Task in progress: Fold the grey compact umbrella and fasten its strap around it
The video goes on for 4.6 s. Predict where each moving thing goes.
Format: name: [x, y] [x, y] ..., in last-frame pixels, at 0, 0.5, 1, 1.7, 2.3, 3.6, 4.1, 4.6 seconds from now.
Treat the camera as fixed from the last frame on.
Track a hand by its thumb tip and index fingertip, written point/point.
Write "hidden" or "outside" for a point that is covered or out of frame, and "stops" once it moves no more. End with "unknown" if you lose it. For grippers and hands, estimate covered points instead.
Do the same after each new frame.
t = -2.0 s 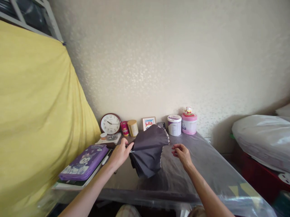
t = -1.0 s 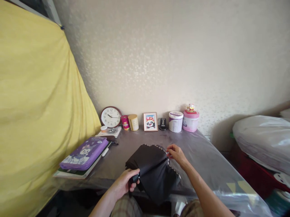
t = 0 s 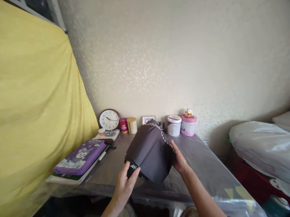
dark grey compact umbrella: [147, 151] [145, 151] [144, 154] [146, 153] [151, 145] [162, 176] [155, 171] [156, 172]
left hand: [139, 168]/[137, 163] [136, 176]/[134, 174] [136, 174]/[133, 172] [136, 168]/[132, 166] [140, 156]/[134, 157] [148, 192]/[150, 178] [140, 183]/[142, 175] unknown
right hand: [170, 141]/[163, 147] [165, 145]/[165, 141] [168, 143]/[161, 146] [174, 148]/[173, 142] [183, 142]/[182, 139] [160, 143]/[159, 144] [167, 141]/[168, 143] [165, 138]/[165, 142]

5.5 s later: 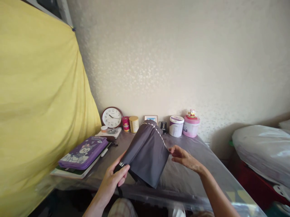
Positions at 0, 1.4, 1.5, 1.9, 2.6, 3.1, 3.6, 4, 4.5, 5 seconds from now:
dark grey compact umbrella: [144, 151] [158, 173] [158, 174] [160, 177] [156, 175] [146, 155] [143, 152] [143, 154] [151, 166] [158, 171]
left hand: [129, 164]/[127, 152] [146, 194]/[143, 181] [146, 195]/[143, 184] [146, 205]/[146, 184] [139, 185]/[140, 172] [128, 166]/[127, 155] [123, 161]/[124, 152] [128, 165]/[128, 156] [138, 179]/[139, 168] [145, 197]/[142, 179]
right hand: [173, 159]/[172, 154] [162, 140]/[162, 141] [162, 141]/[161, 142] [160, 149]/[158, 149] [157, 149]/[157, 151] [170, 144]/[169, 152] [172, 156]/[168, 149] [171, 145]/[169, 143] [168, 138]/[167, 140] [161, 142]/[161, 145]

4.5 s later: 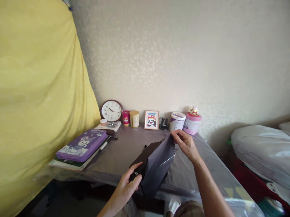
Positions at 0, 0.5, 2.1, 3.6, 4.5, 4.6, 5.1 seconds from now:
dark grey compact umbrella: [153, 162] [161, 167] [153, 170] [145, 147] [147, 149] [147, 148] [146, 144]
left hand: [140, 173]/[141, 163] [147, 192]/[143, 174] [138, 178]/[140, 169] [127, 155]/[129, 148] [131, 153]/[133, 147] [130, 151]/[132, 145] [128, 148]/[130, 142]
right hand: [173, 134]/[171, 136] [164, 138]/[163, 141] [156, 151]/[154, 154] [175, 145]/[172, 143] [170, 154]/[172, 155] [169, 153]/[171, 153] [168, 155]/[167, 150]

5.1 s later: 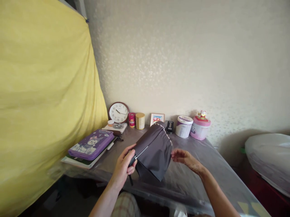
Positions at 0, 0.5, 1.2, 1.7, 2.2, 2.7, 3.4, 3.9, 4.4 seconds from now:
dark grey compact umbrella: [152, 147] [149, 143] [153, 155] [161, 168] [162, 171] [158, 162] [155, 145] [156, 143] [163, 158]
left hand: [134, 150]/[137, 145] [133, 145]/[134, 139] [142, 155]/[143, 151] [153, 179]/[151, 162] [150, 182]/[153, 171] [141, 166]/[144, 159] [137, 147]/[140, 139] [138, 145]/[140, 138] [147, 158]/[149, 152]
right hand: [174, 160]/[173, 155] [166, 164]/[163, 157] [168, 146]/[165, 146] [161, 148]/[158, 149] [157, 153]/[155, 153] [185, 140]/[181, 146] [172, 159]/[175, 156] [184, 152]/[180, 146] [191, 140]/[188, 138]

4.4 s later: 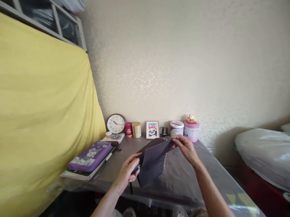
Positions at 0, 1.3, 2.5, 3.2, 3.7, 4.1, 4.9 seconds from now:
dark grey compact umbrella: [152, 158] [154, 164] [155, 163] [152, 146] [148, 147] [147, 147] [154, 157]
left hand: [139, 159]/[141, 154] [145, 167]/[148, 164] [142, 173]/[148, 158] [142, 155]/[141, 146] [138, 153]/[136, 145] [139, 153]/[136, 147] [141, 158]/[144, 152]
right hand: [173, 140]/[172, 139] [159, 155]/[156, 151] [162, 155]/[155, 152] [167, 151]/[170, 152] [167, 148]/[166, 149] [168, 151]/[161, 145] [161, 140]/[159, 141]

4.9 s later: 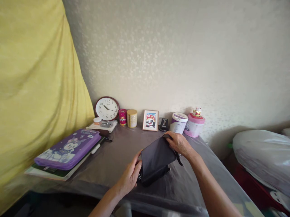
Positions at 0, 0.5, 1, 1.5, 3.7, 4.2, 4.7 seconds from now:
dark grey compact umbrella: [157, 160] [162, 164] [152, 164] [155, 166] [155, 164] [157, 170] [155, 172]
left hand: [141, 161]/[143, 151] [145, 166]/[142, 150] [137, 158]/[134, 145] [146, 172]/[146, 154] [138, 159]/[144, 160] [142, 164]/[138, 148] [141, 161]/[146, 161]
right hand: [167, 138]/[164, 138] [165, 135]/[161, 133] [164, 163]/[153, 151] [163, 156]/[159, 154] [165, 134]/[165, 134] [165, 140]/[161, 137] [169, 161]/[162, 152]

